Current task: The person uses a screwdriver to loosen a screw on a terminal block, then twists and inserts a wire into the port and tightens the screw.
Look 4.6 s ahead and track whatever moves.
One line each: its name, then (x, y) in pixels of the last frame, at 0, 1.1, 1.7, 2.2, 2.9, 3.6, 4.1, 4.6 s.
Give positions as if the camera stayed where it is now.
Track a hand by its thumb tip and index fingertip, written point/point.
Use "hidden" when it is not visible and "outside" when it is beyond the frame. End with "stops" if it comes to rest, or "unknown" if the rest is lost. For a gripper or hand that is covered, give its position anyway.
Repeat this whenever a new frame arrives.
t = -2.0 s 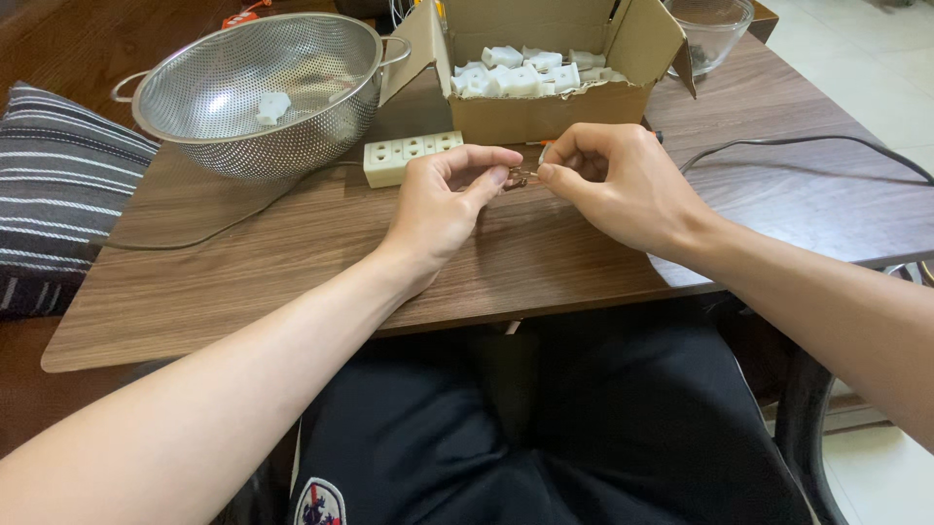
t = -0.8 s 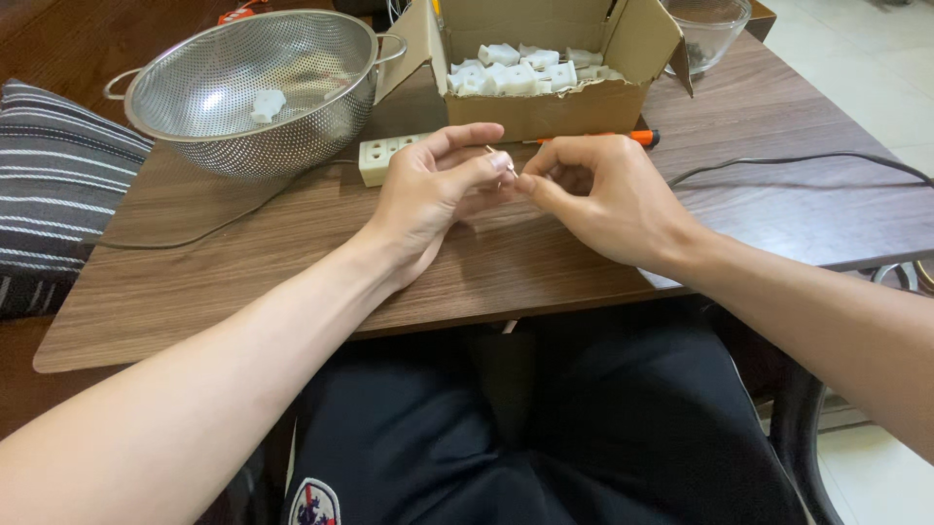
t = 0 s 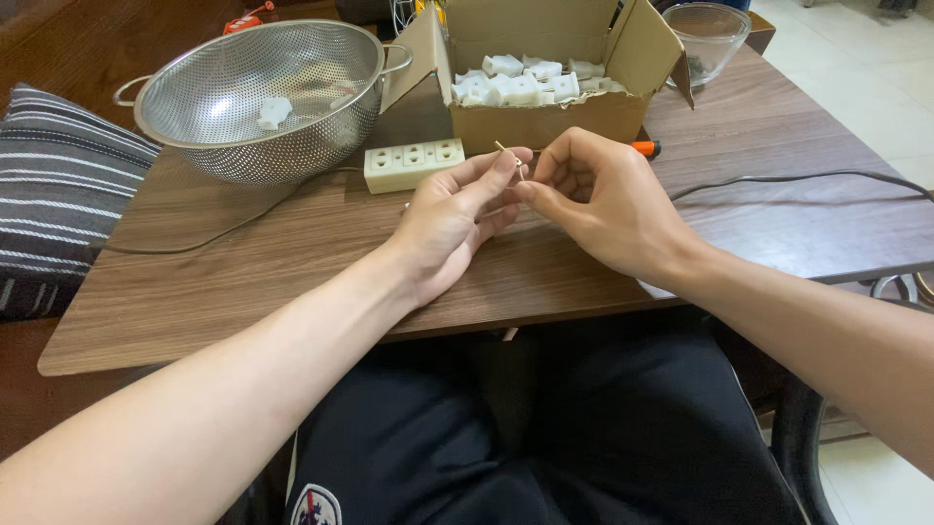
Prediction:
brass plug pin: (508, 153) (501, 157) (511, 165) (524, 177) stops
dark gray electrical cord: (747, 179) (749, 185) (758, 168) (760, 159) stops
left hand: (513, 156)/(525, 152) (511, 164)/(522, 159) (520, 174)/(531, 169) (535, 188)/(543, 184) (529, 181)/(537, 176) (539, 186)/(545, 182) (528, 180)/(537, 179) (530, 185)/(538, 183)
right hand: (523, 188)/(535, 182) (522, 187)/(536, 174) (565, 188)/(567, 174) (566, 195)/(557, 186) (555, 160)/(557, 161) (533, 173)/(538, 175) (536, 176)/(533, 166) (541, 185)/(538, 174)

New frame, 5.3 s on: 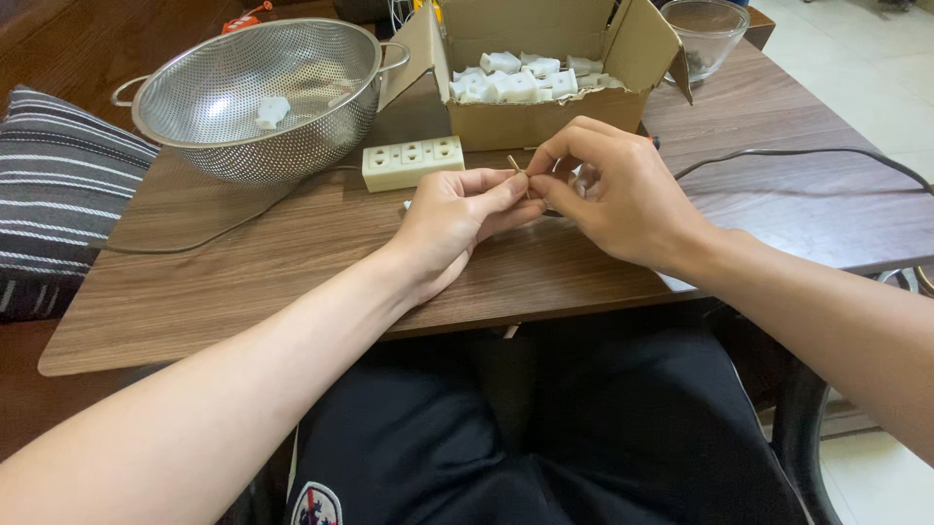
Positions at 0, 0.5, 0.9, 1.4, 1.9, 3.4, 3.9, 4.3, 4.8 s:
brass plug pin: (515, 166) (521, 168) (520, 171) (518, 164) (518, 165) (497, 148) (502, 154) (516, 163) (517, 161)
left hand: (528, 176)/(535, 178) (535, 182)/(537, 180) (535, 183)/(539, 181) (527, 176)/(536, 173) (530, 176)/(535, 172) (507, 156)/(516, 150) (507, 169)/(523, 164) (524, 184)/(533, 178) (524, 184)/(531, 177)
right hand: (540, 184)/(538, 175) (546, 184)/(545, 176) (544, 182)/(540, 174) (552, 173)/(552, 159) (543, 190)/(541, 176) (552, 166)/(554, 161) (555, 154)/(557, 159) (534, 174)/(539, 175) (534, 175)/(539, 177)

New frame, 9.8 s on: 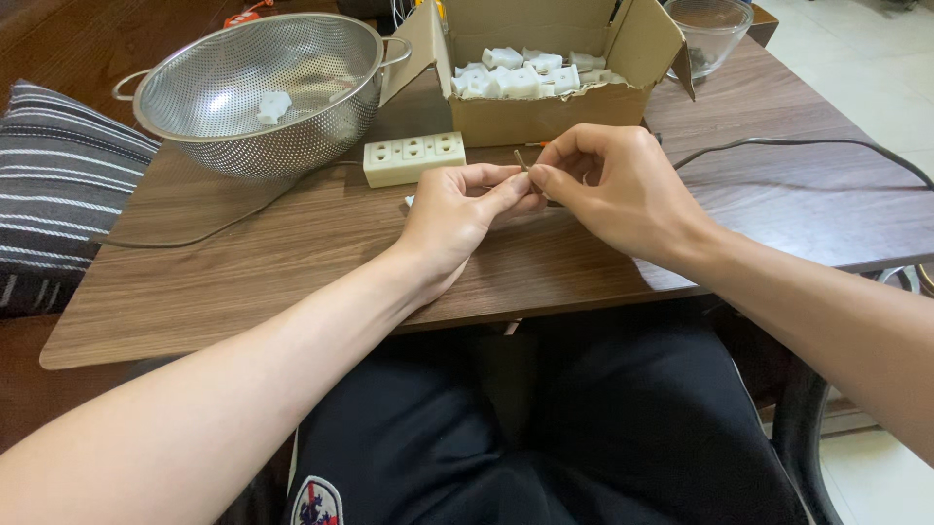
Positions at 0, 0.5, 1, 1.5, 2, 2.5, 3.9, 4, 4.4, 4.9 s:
brass plug pin: (521, 162) (521, 160) (521, 160) (522, 160) (523, 159) (520, 159) (503, 142) stops
left hand: (531, 177)/(532, 171) (527, 175)/(529, 167) (527, 176)/(530, 168) (526, 175)/(529, 169) (528, 174)/(530, 167) (526, 173)/(529, 167) (511, 151)/(521, 148) (509, 148)/(521, 148) (507, 147)/(515, 145) (515, 152)/(520, 146)

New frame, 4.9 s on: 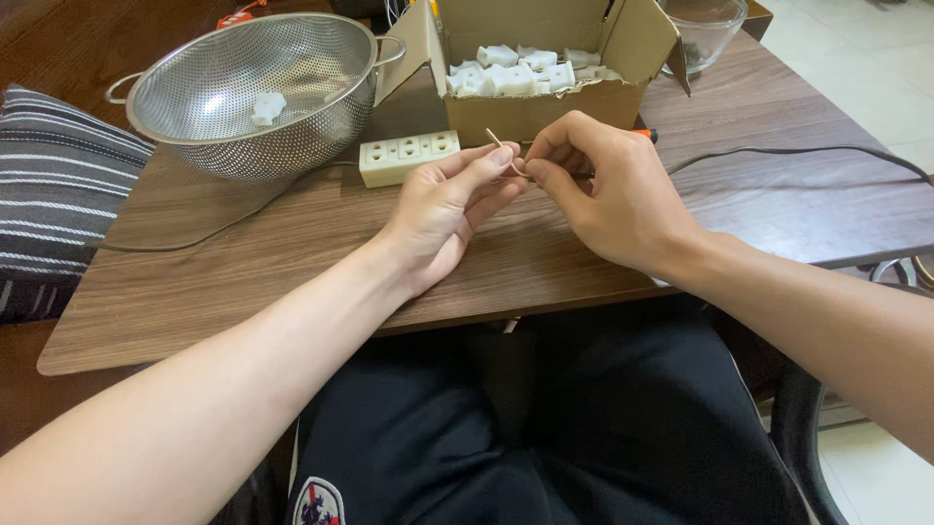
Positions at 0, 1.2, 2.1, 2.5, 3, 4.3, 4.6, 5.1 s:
brass plug pin: (496, 140) (511, 155) stops
left hand: (510, 149)/(515, 142) (522, 167)/(527, 165) (522, 168)/(529, 166) (520, 167)/(527, 164) (522, 167)/(527, 163) (530, 172)/(530, 169) (531, 171)/(533, 170) (524, 167)/(529, 165)

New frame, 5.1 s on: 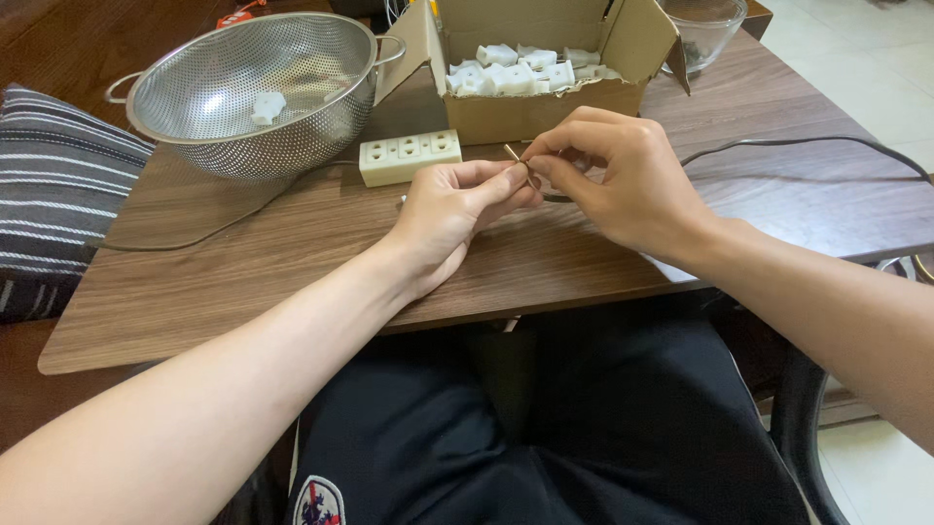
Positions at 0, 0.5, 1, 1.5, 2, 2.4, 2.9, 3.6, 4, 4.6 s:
right hand: (538, 159)/(532, 157) (538, 165)/(531, 155) (534, 166)/(526, 158) (537, 171)/(534, 162) (533, 168)/(527, 161) (534, 178)/(530, 161) (536, 170)/(537, 164) (536, 171)/(533, 160) (530, 179)/(529, 158) (538, 168)/(532, 162)

